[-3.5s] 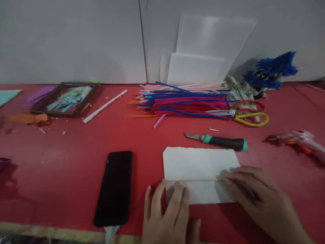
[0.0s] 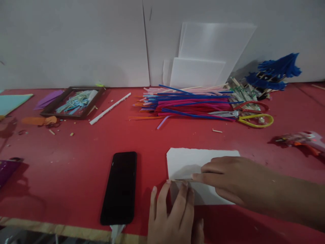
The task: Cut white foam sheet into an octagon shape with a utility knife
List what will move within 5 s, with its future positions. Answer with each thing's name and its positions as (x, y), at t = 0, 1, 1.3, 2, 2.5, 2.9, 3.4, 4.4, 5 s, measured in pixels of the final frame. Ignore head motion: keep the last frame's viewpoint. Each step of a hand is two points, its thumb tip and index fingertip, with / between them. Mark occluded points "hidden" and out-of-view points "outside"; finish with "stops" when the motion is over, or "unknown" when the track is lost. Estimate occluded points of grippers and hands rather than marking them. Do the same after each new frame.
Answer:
white foam sheet: (206, 176) (206, 176) (206, 176) (206, 176) (206, 176) (206, 176) (209, 177) (199, 141) (192, 149)
black and teal utility knife: (211, 181) (228, 180) (238, 181) (267, 175) (232, 134) (228, 136) (237, 139) stops
long wooden skewer: (196, 180) (196, 180) (196, 180) (197, 181) (199, 183) (199, 184) (198, 197) (137, 129) (135, 132)
left hand: (198, 211)/(193, 189) (200, 212)/(193, 189) (202, 213)/(193, 189) (203, 214)/(193, 189) (200, 214)/(194, 192) (188, 202)/(191, 185) (178, 201)/(184, 203) (135, 134)/(132, 131) (138, 137)/(135, 131)
right hand: (214, 182)/(192, 181) (238, 184)/(208, 181) (250, 183)/(219, 183) (275, 175)/(250, 170) (228, 134)/(210, 132) (221, 136)/(206, 134) (202, 177)/(204, 156) (218, 139)/(219, 138) (219, 153)/(215, 148)

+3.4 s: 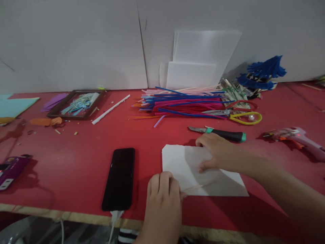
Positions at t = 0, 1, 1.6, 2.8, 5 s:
white foam sheet: (201, 171) (189, 137) (183, 143) (201, 183) (205, 181)
black and teal utility knife: (219, 134) (219, 134) (219, 134) (214, 133) (216, 140)
long wooden skewer: (190, 189) (135, 129) stops
left hand: (173, 192)/(177, 193) (134, 133)/(131, 130) (137, 136)/(134, 130) (167, 197)/(177, 166) (182, 189)/(187, 185)
right hand: (195, 171)/(197, 151) (204, 134)/(207, 134) (204, 146)/(202, 142) (212, 136)/(211, 132) (184, 162)/(177, 167)

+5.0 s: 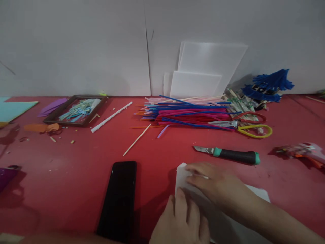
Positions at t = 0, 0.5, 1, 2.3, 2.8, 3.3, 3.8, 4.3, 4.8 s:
short wooden stick piece: hidden (186, 188) (181, 187) stops
left hand: (192, 214)/(197, 208) (196, 218)/(196, 212) (195, 220)/(193, 204) (193, 224)/(193, 226) (195, 220)/(193, 222) (193, 220)/(191, 221) (192, 222)/(191, 224) (195, 218)/(191, 214) (194, 216)/(192, 208)
right hand: (192, 180)/(185, 185) (194, 182)/(186, 190) (187, 186)/(182, 190) (185, 182)/(185, 191) (185, 181)/(183, 189) stops

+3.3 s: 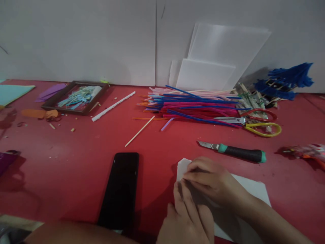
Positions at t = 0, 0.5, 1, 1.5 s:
left hand: (192, 211)/(191, 212) (191, 213)/(191, 214) (194, 209)/(191, 205) (193, 207)/(192, 200)

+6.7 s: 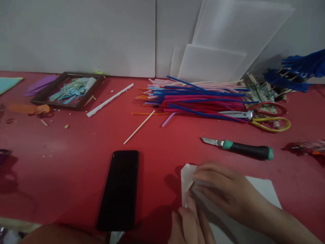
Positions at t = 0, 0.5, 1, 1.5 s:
white foam sheet: (231, 208) (231, 208) (231, 208) (215, 226)
short wooden stick piece: (190, 186) (189, 188) (188, 187) (190, 179)
left hand: (192, 218)/(198, 210) (198, 209)/(198, 209) (205, 216)/(203, 214) (192, 220)/(192, 199)
right hand: (200, 181)/(193, 181) (199, 182)/(192, 189) (198, 179)/(190, 186) (198, 177)/(192, 179)

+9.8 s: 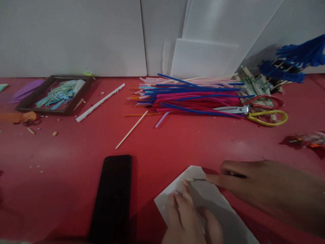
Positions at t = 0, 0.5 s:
left hand: (191, 212)/(198, 210) (180, 213)/(189, 207)

